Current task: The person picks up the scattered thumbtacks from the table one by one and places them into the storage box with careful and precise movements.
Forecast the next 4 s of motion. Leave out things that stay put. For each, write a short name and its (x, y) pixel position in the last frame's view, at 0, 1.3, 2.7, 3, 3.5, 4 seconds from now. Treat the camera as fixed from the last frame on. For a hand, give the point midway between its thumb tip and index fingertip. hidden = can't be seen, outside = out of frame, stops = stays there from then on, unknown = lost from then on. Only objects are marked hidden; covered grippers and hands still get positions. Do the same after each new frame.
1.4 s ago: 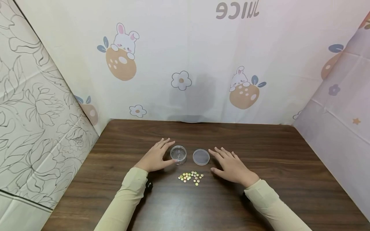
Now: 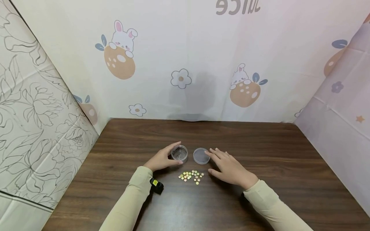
gold thumbtack: (202, 174) (202, 174) (201, 172) (198, 166) (193, 158) (188, 154)
right hand: (213, 162) (207, 172) (207, 172) (205, 168) (200, 160) (195, 156)

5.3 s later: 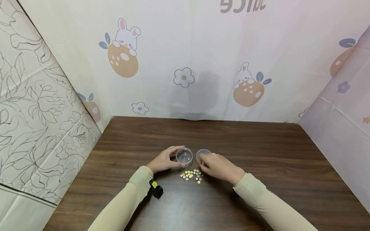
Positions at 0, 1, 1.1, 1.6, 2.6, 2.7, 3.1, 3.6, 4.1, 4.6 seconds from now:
gold thumbtack: (202, 175) (202, 175) (202, 175) (200, 173) (190, 159) (189, 159) (187, 156) hidden hidden hidden
right hand: (207, 166) (210, 175) (210, 175) (208, 174) (197, 161) (196, 160) (193, 158) (191, 157) (197, 158) unknown

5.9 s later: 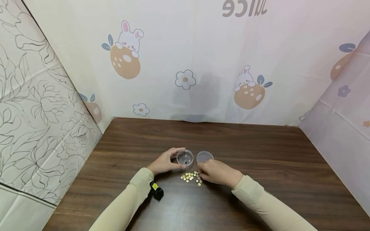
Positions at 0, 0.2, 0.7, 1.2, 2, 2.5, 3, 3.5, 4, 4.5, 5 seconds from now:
gold thumbtack: (200, 175) (200, 173) (200, 169) (193, 160) (188, 157) hidden hidden hidden hidden hidden hidden
right hand: (207, 176) (207, 174) (206, 170) (200, 161) (194, 158) (197, 158) unknown

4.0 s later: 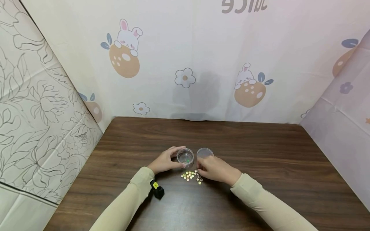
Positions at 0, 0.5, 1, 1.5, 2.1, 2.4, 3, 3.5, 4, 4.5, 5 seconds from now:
gold thumbtack: (198, 171) (198, 171) (199, 169) (197, 161) (189, 155) (188, 155) hidden hidden hidden hidden hidden
right hand: (205, 171) (206, 171) (206, 169) (203, 162) (196, 156) (194, 156) (197, 156) (203, 166) (206, 176) (206, 183) (207, 183)

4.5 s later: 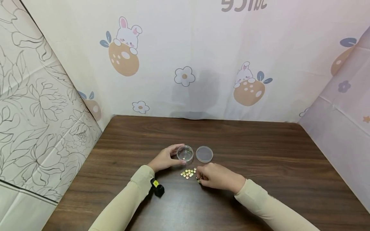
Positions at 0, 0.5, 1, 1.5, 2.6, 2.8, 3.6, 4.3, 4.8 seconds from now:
gold thumbtack: (199, 181) (199, 181) (198, 173) (193, 161) (188, 151) hidden hidden hidden hidden
right hand: (205, 181) (206, 182) (204, 174) (200, 162) (195, 152) (194, 152) (202, 159) (206, 176) (207, 179)

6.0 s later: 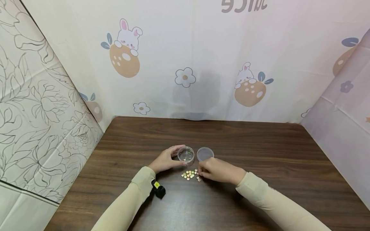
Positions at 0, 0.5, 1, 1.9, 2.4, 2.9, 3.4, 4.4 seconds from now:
gold thumbtack: (200, 173) (198, 164) (193, 158) (188, 154) hidden hidden hidden hidden
right hand: (207, 175) (203, 165) (198, 158) (194, 154) (200, 157) (202, 165) (204, 176) (206, 180)

